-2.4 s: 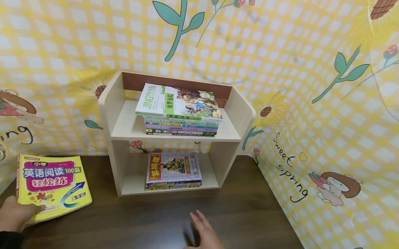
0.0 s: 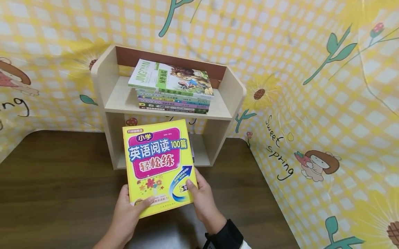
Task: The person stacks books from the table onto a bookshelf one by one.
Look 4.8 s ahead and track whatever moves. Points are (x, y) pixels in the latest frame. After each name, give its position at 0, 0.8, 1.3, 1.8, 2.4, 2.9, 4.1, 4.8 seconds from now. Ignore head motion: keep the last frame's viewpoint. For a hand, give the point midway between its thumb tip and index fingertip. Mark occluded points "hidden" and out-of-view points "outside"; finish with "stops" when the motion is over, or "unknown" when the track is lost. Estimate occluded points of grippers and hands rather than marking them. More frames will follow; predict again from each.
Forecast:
yellow English reading workbook: (159, 166) (169, 180) (166, 187) (167, 187) (164, 179) (163, 166) (168, 122) (171, 94)
left hand: (142, 188) (122, 167) (125, 174) (128, 180) (125, 177) (119, 173) (126, 131) (134, 95)
right hand: (181, 171) (191, 174) (189, 175) (187, 173) (191, 156) (206, 144) (207, 136) (206, 107)

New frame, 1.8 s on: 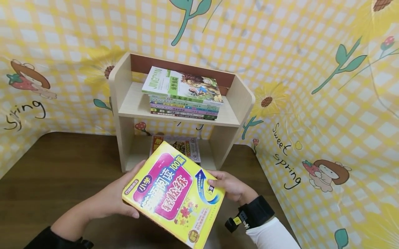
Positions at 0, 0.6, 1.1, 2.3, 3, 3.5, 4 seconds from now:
yellow English reading workbook: (175, 191) (173, 183) (173, 170) (180, 127) (183, 100) (182, 87) (183, 82)
left hand: (138, 182) (136, 180) (131, 175) (140, 135) (148, 100) (150, 85) (155, 87)
right hand: (195, 177) (199, 161) (214, 149) (217, 142) (215, 113) (210, 98) (208, 95)

